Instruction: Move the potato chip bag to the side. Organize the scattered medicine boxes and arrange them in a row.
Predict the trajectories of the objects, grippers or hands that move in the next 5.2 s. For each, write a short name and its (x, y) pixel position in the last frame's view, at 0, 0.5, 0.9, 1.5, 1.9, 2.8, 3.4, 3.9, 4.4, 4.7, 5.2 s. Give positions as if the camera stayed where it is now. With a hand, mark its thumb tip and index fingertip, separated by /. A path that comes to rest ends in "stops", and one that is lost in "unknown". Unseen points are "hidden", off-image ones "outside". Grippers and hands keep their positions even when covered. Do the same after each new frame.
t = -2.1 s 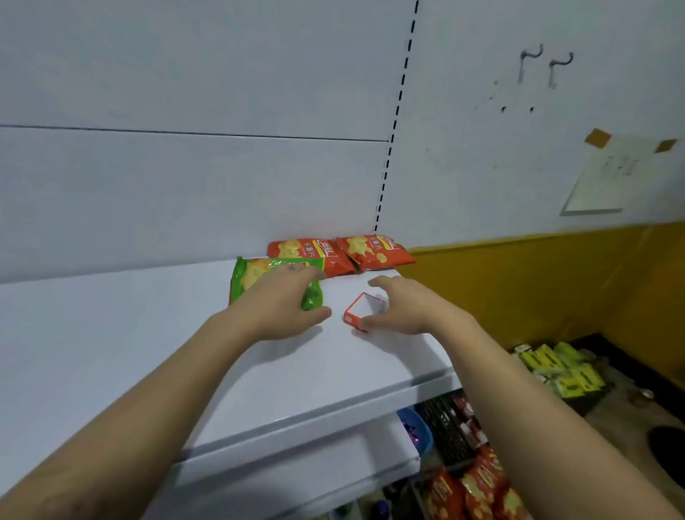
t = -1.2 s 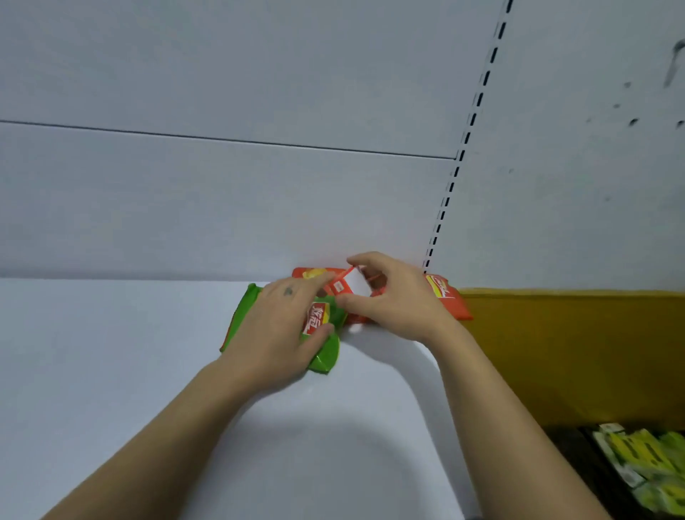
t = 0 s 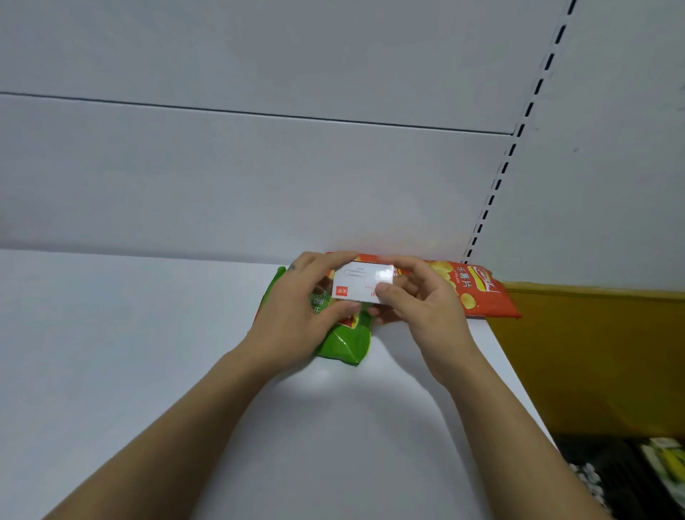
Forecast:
small red and white box: (362, 283) (371, 289) (372, 274) (343, 290) (290, 311) outside outside (37, 214) (86, 256) (114, 252) (116, 252)
left hand: (355, 302)/(357, 252) (349, 291)/(354, 259) (347, 294)/(351, 261) (322, 314)/(314, 259) (275, 334)/(267, 284) outside outside outside (57, 266)/(67, 227) (49, 277)/(63, 249) (59, 278)/(75, 250)
right hand: (376, 286)/(377, 260) (358, 305)/(373, 239) (383, 274)/(381, 262) (345, 320)/(354, 262) (306, 334)/(306, 272) outside outside (79, 234)/(71, 203) (119, 266)/(117, 252) (145, 265)/(142, 253) (149, 259)/(148, 249)

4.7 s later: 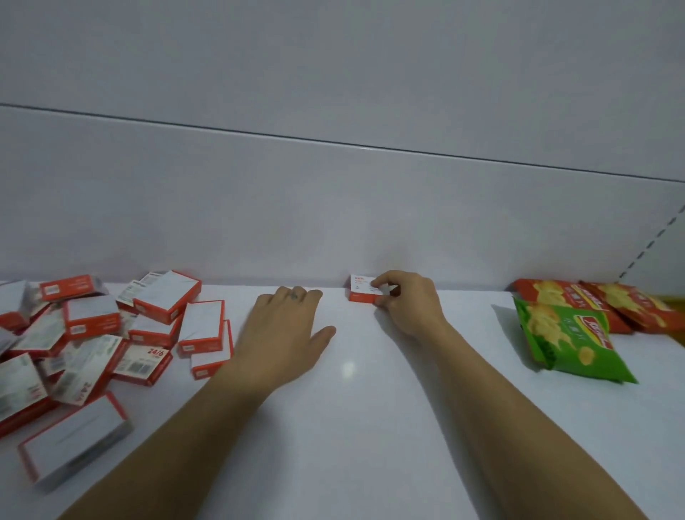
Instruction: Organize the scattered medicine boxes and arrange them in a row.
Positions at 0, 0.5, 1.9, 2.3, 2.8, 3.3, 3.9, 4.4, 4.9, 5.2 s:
small red and white box: (202, 325) (202, 325) (205, 325) (323, 290) (388, 303) (377, 293) (391, 295) (372, 267) (356, 294) (364, 295)
left hand: (333, 319)/(319, 288) (337, 318)/(325, 288) (181, 379)/(150, 332) (323, 316)/(300, 255) (384, 299)/(382, 282) (372, 299)/(358, 279) (393, 319)/(398, 296) (366, 291)/(355, 243) (335, 294)/(335, 270) (348, 289)/(350, 279)
right hand: (379, 299)/(372, 287) (385, 293)/(370, 282) (192, 357)/(196, 300) (327, 323)/(316, 250) (392, 328)/(390, 267) (392, 320)/(404, 276) (406, 293)/(390, 283) (391, 260)/(385, 248) (364, 308)/(369, 250) (361, 302)/(353, 279)

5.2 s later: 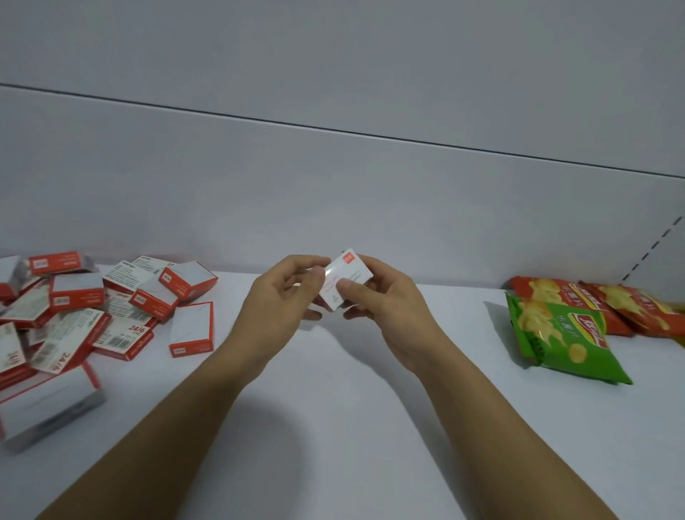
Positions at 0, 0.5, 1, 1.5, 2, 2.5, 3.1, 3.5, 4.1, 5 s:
small red and white box: (344, 279) (340, 270) (401, 280) stops
small red and white box: (192, 328) (192, 328) (192, 328) (192, 328) (192, 328) (190, 328) (189, 328) (193, 323) (302, 295) (325, 302)
left hand: (324, 269)/(330, 263) (320, 275)/(313, 248) (340, 303)/(332, 265) (364, 316)/(342, 259) (358, 309)/(348, 259) (243, 299)/(238, 252) (107, 383)/(76, 308) (126, 387)/(100, 321) (266, 328)/(254, 265) (321, 326)/(315, 273)
right hand: (340, 286)/(334, 263) (345, 293)/(355, 246) (409, 288)/(417, 265) (414, 285)/(411, 275) (395, 288)/(409, 269) (268, 291)/(285, 235) (154, 363)/(187, 317) (182, 343)/(189, 312) (326, 317)/(301, 263) (340, 323)/(329, 275)

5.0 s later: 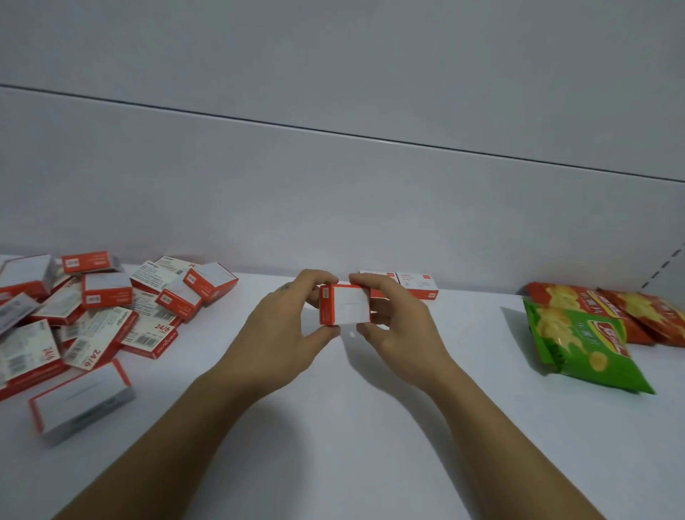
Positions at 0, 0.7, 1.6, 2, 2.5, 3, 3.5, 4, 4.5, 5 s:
small red and white box: (345, 305) (346, 306) (362, 296) (361, 292) (367, 308) (384, 303) stops
left hand: (342, 328)/(337, 276) (353, 332)/(348, 282) (361, 324)/(356, 274) (344, 302)/(341, 277) (348, 326)/(338, 285) (346, 332)/(342, 300) (345, 328)/(339, 295) (317, 307)/(303, 264) (160, 332)/(134, 281) (156, 332)/(132, 284)
right hand: (359, 325)/(350, 279) (358, 302)/(335, 286) (362, 306)/(364, 277) (382, 287)/(383, 263) (374, 324)/(376, 290) (391, 312)/(391, 296) (388, 309)/(387, 294) (353, 297)/(363, 257) (212, 314)/(200, 256) (199, 297)/(195, 272)

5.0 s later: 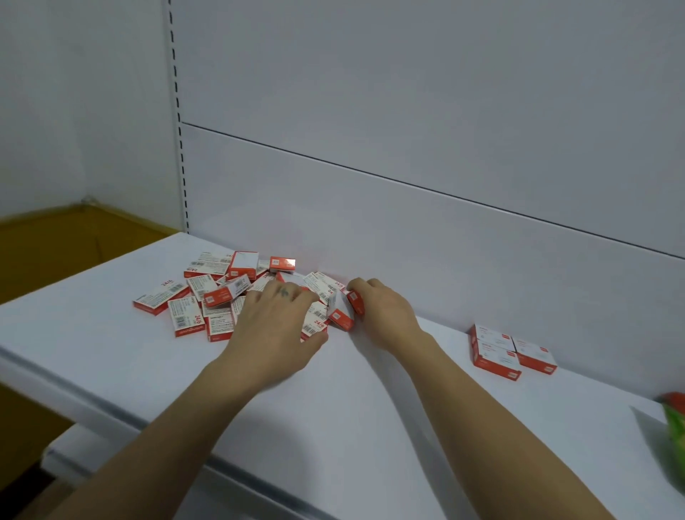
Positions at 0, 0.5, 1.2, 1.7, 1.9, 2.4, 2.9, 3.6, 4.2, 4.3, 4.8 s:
small red and white box: (355, 301) (417, 319) (550, 346) (546, 353) (546, 376) (531, 372) stops
small red and white box: (271, 355) (271, 355) (271, 355) (271, 355) (271, 355) (271, 355) (271, 355) (271, 355) (266, 358) (271, 358) (415, 331)
left hand: (331, 324)/(320, 286) (410, 340)/(399, 284) (538, 362)/(546, 325) (530, 361)/(530, 320) (513, 369)/(509, 333) (515, 387)/(502, 350) (513, 374)/(499, 328) (320, 362)/(296, 309) (265, 380)/(237, 324) (278, 376)/(252, 321) (409, 356)/(397, 298)
right hand: (349, 309)/(349, 289) (430, 336)/(428, 302) (570, 375)/(573, 328) (560, 368)/(561, 337) (560, 389)/(561, 359) (552, 380)/(548, 361) (535, 379)/(551, 338) (331, 372)/(329, 308) (276, 379)/(275, 340) (282, 379)/(276, 342) (440, 347)/(427, 317)

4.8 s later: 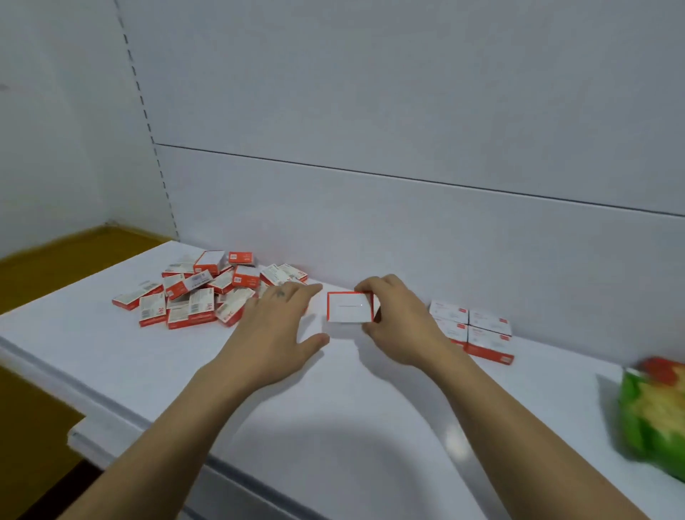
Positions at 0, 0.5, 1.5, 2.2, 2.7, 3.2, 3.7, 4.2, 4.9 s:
small red and white box: (350, 308) (497, 325) (505, 352) (511, 356) (518, 344) (485, 332) (452, 337) (442, 349) (444, 350)
left hand: (330, 329)/(321, 276) (489, 344)/(489, 284) (497, 371)/(499, 330) (535, 384)/(515, 332) (500, 347)/(506, 326) (459, 313)/(479, 310) (446, 349)/(452, 319) (418, 353)/(417, 307) (424, 359)/(425, 312)
right hand: (368, 320)/(355, 292) (513, 344)/(504, 304) (522, 374)/(519, 323) (532, 356)/(514, 337) (502, 359)/(525, 316) (506, 350)/(524, 316) (459, 356)/(464, 319) (454, 365)/(454, 350) (455, 366)/(456, 351)

